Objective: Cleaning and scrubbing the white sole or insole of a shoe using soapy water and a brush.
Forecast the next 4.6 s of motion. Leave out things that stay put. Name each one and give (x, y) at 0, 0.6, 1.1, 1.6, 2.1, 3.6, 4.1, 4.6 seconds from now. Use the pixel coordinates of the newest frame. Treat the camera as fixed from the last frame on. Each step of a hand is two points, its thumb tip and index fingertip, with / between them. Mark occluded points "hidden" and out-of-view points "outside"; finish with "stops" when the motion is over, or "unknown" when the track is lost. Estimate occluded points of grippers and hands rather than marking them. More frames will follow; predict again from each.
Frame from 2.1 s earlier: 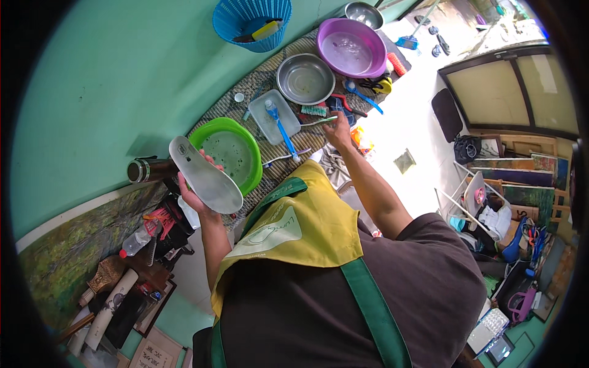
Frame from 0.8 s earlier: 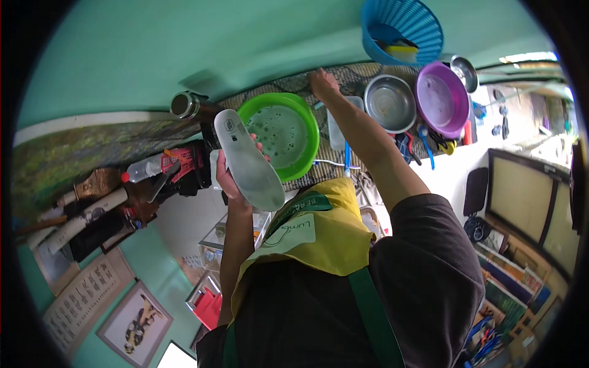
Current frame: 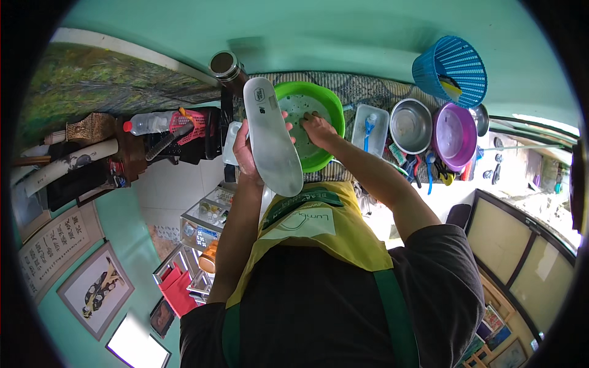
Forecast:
white shoe insole: (271, 139) (270, 135) (271, 134) (276, 130) (273, 130) (284, 141) (277, 151) (265, 155)
small white bottle cap: hidden (312, 130) (312, 129) (293, 148) (288, 145) hidden (237, 132) (236, 131)
left hand: (243, 122)/(270, 105) (241, 118)/(267, 102) (242, 117)/(268, 101) (248, 113)/(276, 99) (245, 111)/(275, 98) (258, 119)/(289, 106) (243, 134)/(280, 117) (234, 138)/(265, 120)
right hand: (310, 133)/(302, 124) (319, 134)/(312, 122) (319, 135)/(317, 118) (308, 151)/(301, 128) (305, 149)/(295, 128) (309, 135)/(305, 132) (264, 128)/(252, 131) (252, 117)/(242, 116)

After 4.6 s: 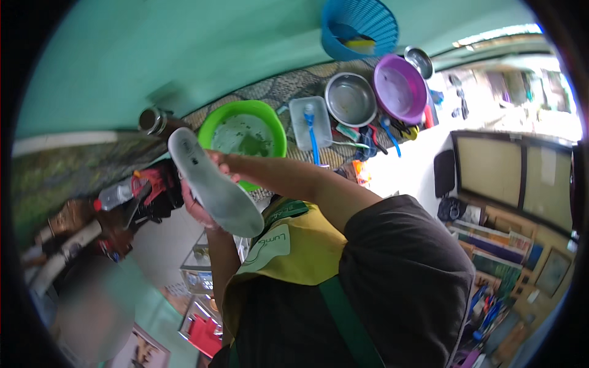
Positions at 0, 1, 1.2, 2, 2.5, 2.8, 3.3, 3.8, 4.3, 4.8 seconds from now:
white shoe insole: (215, 186) (237, 160) (242, 156) (260, 168) (256, 172) (252, 167) (249, 166) (253, 163) (253, 164) (249, 167)
wooden scrub brush with green bristles: (348, 132) (350, 133) (352, 139) (251, 149) (243, 162) (234, 136) (232, 135) (236, 133) (237, 132) (237, 136)
left hand: (183, 180)/(204, 153) (208, 145)/(232, 125) (212, 143)/(237, 123) (235, 133)/(261, 122) (233, 138)/(256, 128) (227, 143)/(249, 129) (224, 140)/(246, 127) (228, 136)/(250, 125) (227, 139)/(247, 126) (225, 141)/(249, 129)
right hand: (198, 154)/(191, 156) (349, 143)/(359, 130) (353, 147)/(362, 137) (269, 158)/(251, 158) (260, 166)/(246, 166) (248, 155)/(241, 140) (247, 156)/(234, 131) (248, 159)/(230, 134) (250, 162)/(231, 139) (253, 161)/(232, 143)

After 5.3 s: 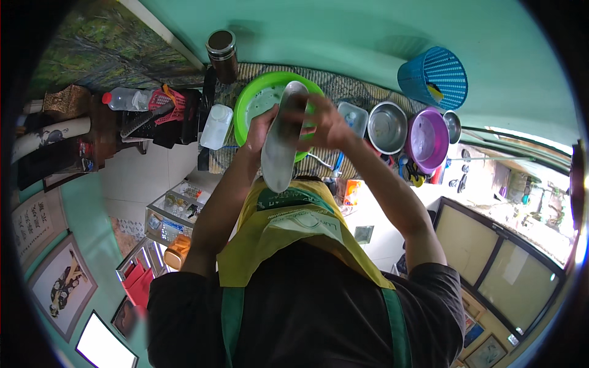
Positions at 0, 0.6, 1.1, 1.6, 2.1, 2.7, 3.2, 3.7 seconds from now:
white shoe insole: (283, 139) (283, 141) (283, 141) (270, 161) (263, 165) (264, 165) (268, 163) (271, 162)
wooden scrub brush with green bristles: (294, 115) (298, 105) (300, 99) (285, 119) (276, 131) (281, 128) (305, 110) (292, 122)
left hand: (275, 104)/(300, 105) (271, 105)/(295, 106) (273, 111)/(301, 114) (263, 127)/(286, 133) (258, 132)/(281, 139) (259, 134)/(281, 142) (261, 132)/(284, 133) (263, 141)/(283, 124)
right hand: (296, 140)/(288, 113) (296, 132)/(291, 105) (293, 124)/(292, 95) (278, 144)/(277, 118) (273, 143)/(275, 119) (275, 144)/(276, 120) (295, 121)/(303, 102) (282, 136)/(285, 116)

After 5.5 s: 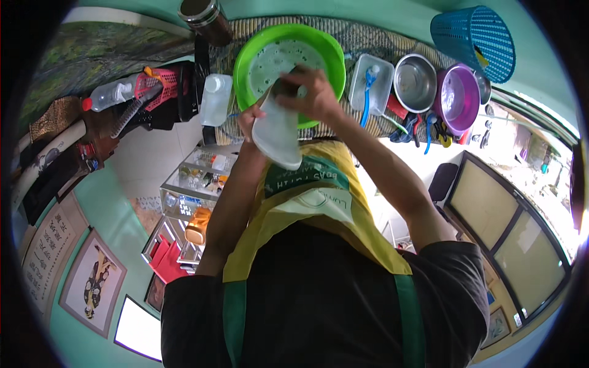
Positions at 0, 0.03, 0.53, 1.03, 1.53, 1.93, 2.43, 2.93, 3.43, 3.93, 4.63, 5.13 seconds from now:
white shoe insole: (277, 124) (273, 133) (270, 128) (280, 127) (275, 134) (280, 144) (275, 132) (275, 137) (276, 124) (274, 96) (281, 94) (276, 89)
wooden scrub brush with green bristles: (287, 86) (280, 95) (280, 85) (286, 82) (274, 100) (278, 101) (284, 81) (281, 75) (322, 75) (290, 84) (289, 53) (285, 41)
left hand: (255, 114)/(276, 90) (255, 113)/(275, 89) (248, 103)/(272, 84) (252, 81)/(285, 73) (251, 82)/(279, 76) (252, 83)/(280, 76) (250, 76)/(279, 69) (259, 70)/(276, 63) (244, 72)/(251, 40) (248, 51)/(243, 20) (245, 44)/(278, 27) (236, 61)/(264, 38)
right hand: (282, 103)/(284, 74) (281, 105)/(282, 76) (272, 105)/(268, 76) (278, 113)/(268, 84) (279, 106)/(274, 77) (286, 109)/(277, 82) (276, 105)/(272, 76) (275, 90)/(277, 62) (338, 65)/(320, 63) (275, 98)/(291, 70) (278, 77)/(283, 43) (277, 65)/(278, 35)

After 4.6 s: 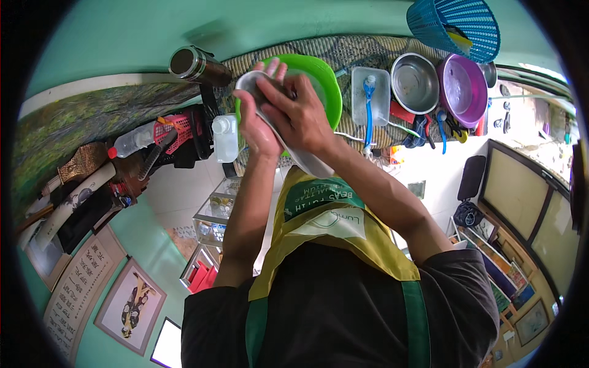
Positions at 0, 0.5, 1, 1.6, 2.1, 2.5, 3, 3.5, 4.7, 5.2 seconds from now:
white shoe insole: (276, 129) (271, 126) (271, 129) (268, 130) (263, 133) (271, 130) (273, 129) (271, 125) (259, 108) (256, 120)
wooden scrub brush with green bristles: (274, 91) (267, 82) (274, 93) (274, 106) (266, 101) (284, 115) (288, 117) (269, 95) (268, 116) (308, 116)
left hand: (233, 93)/(263, 66) (229, 109)/(253, 79) (231, 113)/(259, 81) (227, 114)/(254, 79) (225, 118)/(255, 85) (227, 116)/(255, 85) (228, 111)/(253, 86) (238, 114)/(255, 83) (207, 110)/(236, 71) (197, 127)/(214, 101)
right hand: (271, 114)/(266, 84) (266, 104)/(259, 78) (274, 119)/(264, 95) (272, 126)/(261, 101) (266, 125)/(255, 101) (275, 132)/(267, 108) (285, 135)/(274, 113) (271, 117)/(262, 95) (269, 130)/(257, 110) (301, 126)/(295, 110)

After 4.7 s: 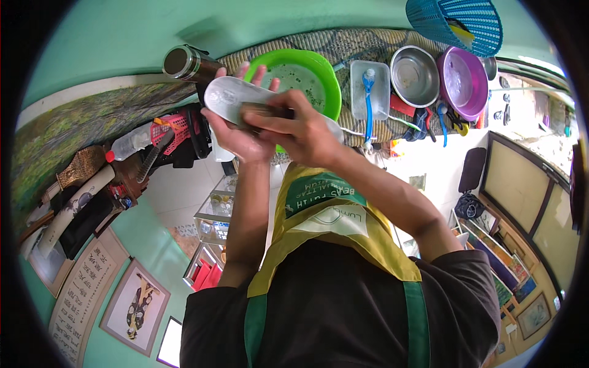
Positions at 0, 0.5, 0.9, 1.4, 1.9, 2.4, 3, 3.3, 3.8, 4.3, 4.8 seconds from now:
white shoe insole: (253, 106) (251, 118) (253, 120) (245, 125) (245, 122) (250, 126) (270, 145) (274, 150) (272, 146) (263, 149) (260, 149)
wooden scrub brush with green bristles: (262, 114) (304, 112) (298, 81) (279, 105) (286, 103) (290, 109) (283, 139) (280, 136) (268, 128) (259, 130) (272, 124)
left hand: (199, 112)/(228, 69) (190, 129)/(207, 101) (214, 150)/(233, 91) (212, 148)/(231, 104) (219, 139)/(230, 104) (237, 123)/(260, 96) (259, 117)/(284, 91) (258, 114)/(278, 88) (260, 109)/(282, 91) (258, 116)/(268, 102) (243, 116)/(276, 86)
right hand: (265, 128)/(251, 109) (298, 122)/(291, 106) (297, 91)/(291, 73) (288, 122)/(267, 116) (295, 116)/(279, 109) (305, 116)/(279, 103) (288, 154)/(276, 119) (286, 149)/(275, 111) (273, 144)/(268, 103) (267, 141)/(262, 99) (278, 133)/(270, 94)

